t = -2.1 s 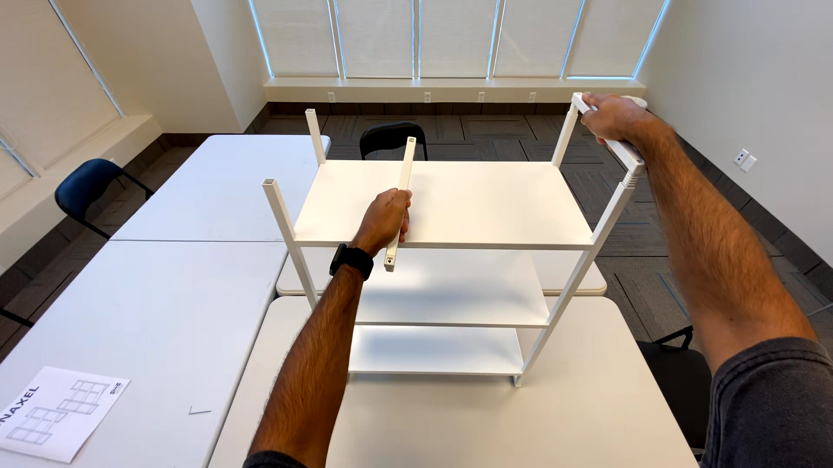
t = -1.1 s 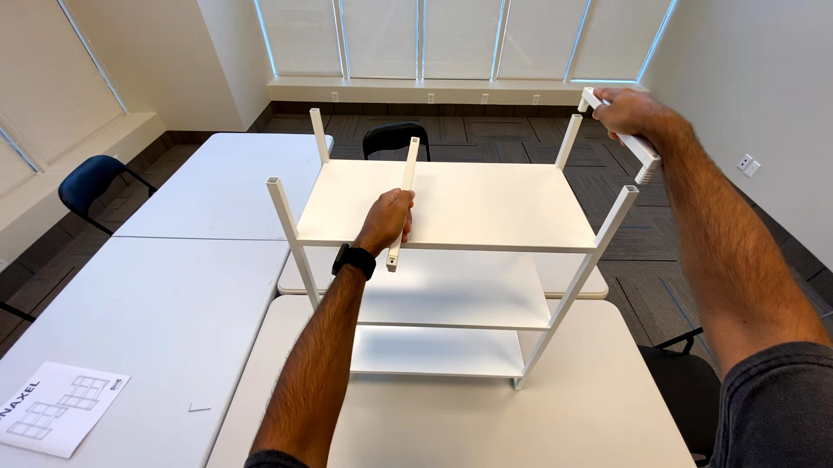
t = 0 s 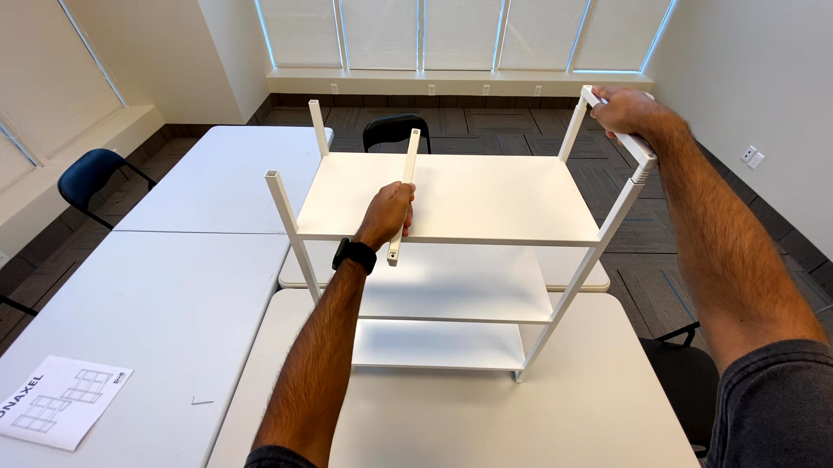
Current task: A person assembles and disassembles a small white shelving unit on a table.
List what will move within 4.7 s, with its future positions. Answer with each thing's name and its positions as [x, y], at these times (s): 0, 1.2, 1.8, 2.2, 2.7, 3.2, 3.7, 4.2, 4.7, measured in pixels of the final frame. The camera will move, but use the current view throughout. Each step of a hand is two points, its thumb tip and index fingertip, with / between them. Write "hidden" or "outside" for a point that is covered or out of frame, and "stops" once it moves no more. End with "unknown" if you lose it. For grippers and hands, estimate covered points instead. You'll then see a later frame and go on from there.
white crossbar with end pegs: [405, 196] [405, 195] [401, 197] [373, 152] [280, 120] [275, 116] [280, 118] [280, 120] [286, 124]
left hand: [409, 187]/[410, 204] [410, 188]/[409, 205] [409, 190]/[413, 202] [380, 153]/[379, 161] [301, 123]/[292, 131] [279, 118]/[283, 123] [282, 121]/[285, 132] [278, 123]/[280, 127] [285, 129]/[286, 128]
right hand: [600, 112]/[595, 89] [600, 115]/[593, 89] [467, 215]/[465, 202] [441, 232]/[442, 212] [440, 234]/[442, 207] [438, 236]/[441, 209] [436, 237]/[439, 209] [437, 241]/[440, 211] [441, 243]/[443, 213]

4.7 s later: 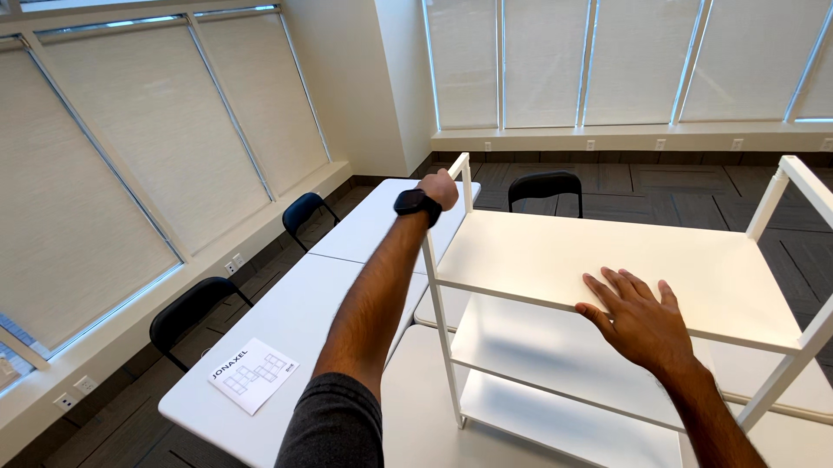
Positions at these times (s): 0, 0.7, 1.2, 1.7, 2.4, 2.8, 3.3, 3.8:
left hand: [444, 187]/[444, 186] [453, 188]/[448, 170] [455, 187]/[453, 170] [428, 172]/[435, 172] [435, 200]/[431, 229] [407, 200]/[439, 206] [421, 171]/[458, 175] [432, 235]/[448, 246]
right hand: [581, 310]/[587, 278] [622, 282]/[621, 264] [792, 225]/[816, 194] unknown

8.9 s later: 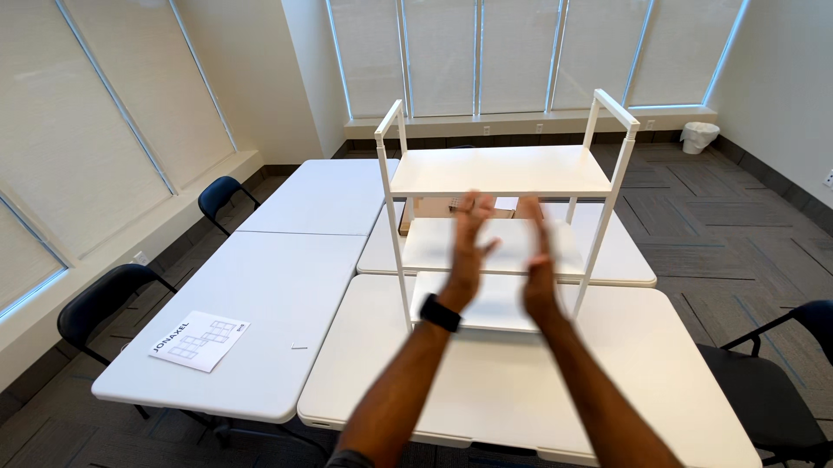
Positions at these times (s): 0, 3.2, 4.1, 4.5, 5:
left hand: [473, 213]/[470, 191] [419, 403]/[430, 404] [338, 192]/[368, 174] [382, 195]/[393, 178] [420, 204]/[442, 184]
right hand: [568, 252]/[548, 197] [581, 396]/[547, 399] [737, 203]/[659, 167] [670, 218]/[645, 168] [621, 226]/[563, 181]

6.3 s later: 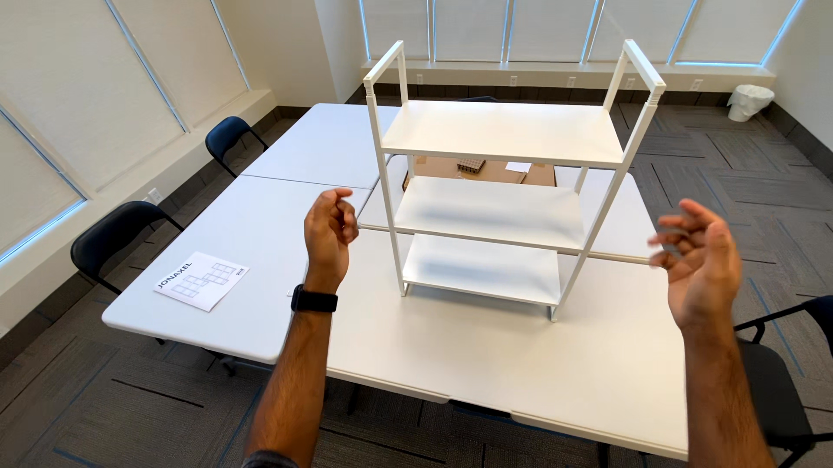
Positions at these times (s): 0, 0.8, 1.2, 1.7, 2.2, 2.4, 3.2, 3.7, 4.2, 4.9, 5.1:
white crossbar with end pegs: [644, 64] [644, 64] [644, 64] [640, 68] [640, 66] [639, 64] [649, 40] [527, 134] [527, 163] [602, 247] [610, 284]
white crossbar with end pegs: [384, 62] [384, 62] [384, 62] [385, 64] [379, 35] [381, 1] [435, 102] [497, 151] [519, 164] [594, 246] [605, 280]
left hand: [333, 193]/[350, 195] [363, 83]/[362, 74] [399, 79]/[391, 60] [372, 90]/[375, 90] [375, 58]/[372, 67] [376, 32]/[377, 40] [443, 126]/[448, 126] [508, 171]/[516, 170] [522, 193]/[535, 190] [603, 264]/[595, 252] [616, 293]/[611, 280]
right hand: [717, 225]/[681, 208] [667, 105]/[668, 94] [629, 78]/[647, 56] [644, 88]/[650, 77] [643, 82]/[651, 65] [645, 81]/[651, 64] [658, 75]/[651, 73] [532, 173]/[541, 157] [530, 220]/[534, 201] [589, 280]/[588, 266] [595, 301]/[594, 289]

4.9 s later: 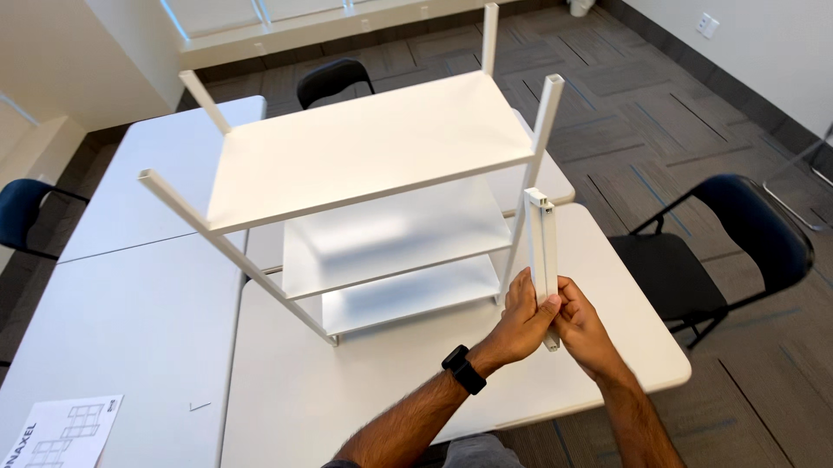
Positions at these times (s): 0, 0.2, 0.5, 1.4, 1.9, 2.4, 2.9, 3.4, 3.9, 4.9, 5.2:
white crossbar with end pegs: [549, 270] [569, 308] [601, 356] [640, 339] [637, 347] [620, 373] [614, 373] stops
white crossbar with end pegs: [536, 263] [557, 293] [596, 326] stops
white three-tier shelving unit: [393, 224] [393, 224] [393, 224] [393, 224] [393, 224] [393, 224] [393, 224] [393, 224] [394, 224] [376, 255] [369, 257]
left hand: [558, 294]/[538, 266] [580, 316]/[562, 288] [575, 345]/[561, 322] [510, 373]/[499, 358] [515, 374]/[504, 360] [514, 383]/[503, 368] [505, 383]/[495, 368] [440, 328]/[433, 310] [249, 262]/[230, 249] [505, 258]/[505, 277] [499, 256]/[501, 288]
right hand: [542, 303]/[535, 285] [555, 322]/[548, 305] [579, 340]/[572, 335] [604, 353]/[594, 348] [605, 357]/[595, 355] [590, 385]/[575, 379] [574, 387]/[568, 375] [535, 294]/[534, 282] [512, 195]/[512, 196] [512, 251]/[489, 257] [514, 296]/[506, 288]

